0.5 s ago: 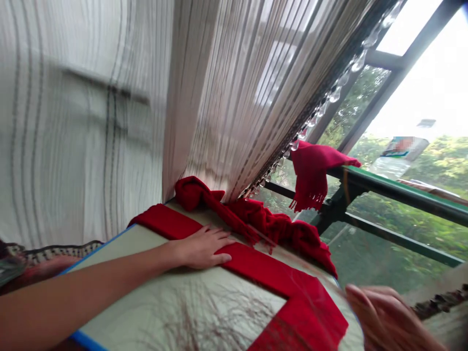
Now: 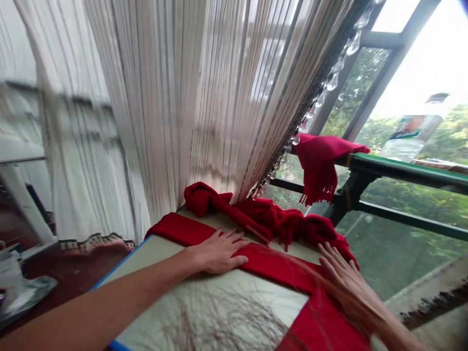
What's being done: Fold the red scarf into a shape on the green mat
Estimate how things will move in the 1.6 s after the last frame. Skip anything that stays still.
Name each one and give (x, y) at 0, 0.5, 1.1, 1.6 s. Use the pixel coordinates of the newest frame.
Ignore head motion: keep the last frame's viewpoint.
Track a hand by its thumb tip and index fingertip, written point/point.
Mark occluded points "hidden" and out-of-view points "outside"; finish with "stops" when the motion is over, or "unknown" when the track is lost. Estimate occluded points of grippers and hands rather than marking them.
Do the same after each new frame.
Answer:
left hand: (248, 260)/(251, 242) (248, 260)/(251, 242) (215, 244)/(220, 229) (188, 213)/(189, 208)

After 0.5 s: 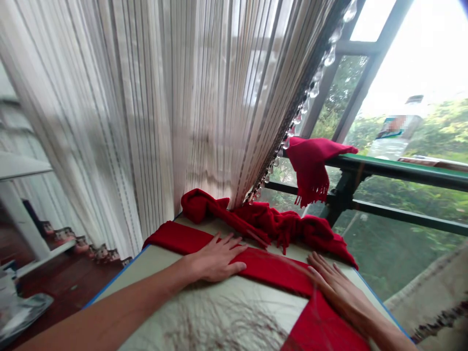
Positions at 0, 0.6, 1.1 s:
left hand: (246, 266)/(249, 247) (213, 251)/(218, 235) (185, 220)/(186, 215)

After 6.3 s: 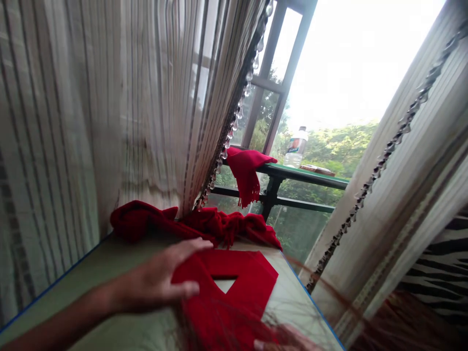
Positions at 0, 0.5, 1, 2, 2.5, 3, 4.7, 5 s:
long folded red scarf: (228, 264) (204, 266) (206, 262) (206, 262) (206, 262) (206, 262) (243, 261) (242, 261)

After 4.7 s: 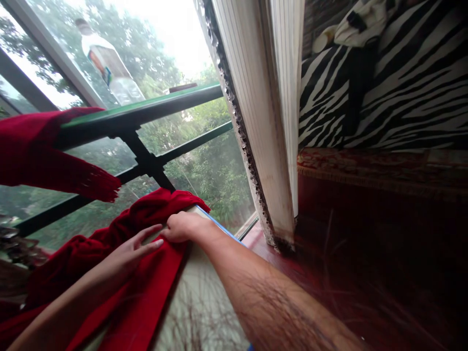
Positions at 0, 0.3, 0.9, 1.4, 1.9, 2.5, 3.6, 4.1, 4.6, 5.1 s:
long folded red scarf: (155, 268) (154, 269) (155, 274) (160, 282) (158, 280) outside stops
left hand: (169, 237)/(164, 225) (164, 242)/(165, 228) (167, 246)/(159, 228) (158, 271)/(161, 241) (157, 269)/(162, 241) (114, 277)/(126, 250) (151, 287)/(150, 261) (155, 286)/(152, 261) (151, 291)/(149, 262) (152, 292)/(150, 263)
right hand: (161, 234)/(168, 231) (162, 234)/(169, 232) (163, 235)/(170, 232) (164, 235)/(171, 233) (168, 229)/(172, 232) (141, 237)/(145, 224) (136, 240)/(146, 252) (133, 246)/(149, 249) (135, 247)/(161, 242) (140, 247)/(167, 237)

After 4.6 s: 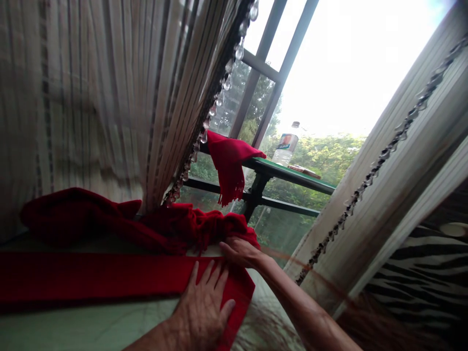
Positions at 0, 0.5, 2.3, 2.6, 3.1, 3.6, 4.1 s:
long folded red scarf: (167, 276) (167, 276) (157, 272) (159, 275) stops
left hand: (233, 301)/(229, 268) (234, 303)/(229, 270) (221, 286)/(219, 263) (224, 287)/(225, 264) (223, 289)/(220, 262) (219, 282)/(220, 262) (220, 283)/(217, 281)
right hand: (221, 244)/(228, 254) (221, 246)/(233, 254) (233, 246)/(235, 261) (242, 242)/(236, 242) (222, 256)/(220, 248) (219, 260)/(217, 249) (227, 255)/(223, 245)

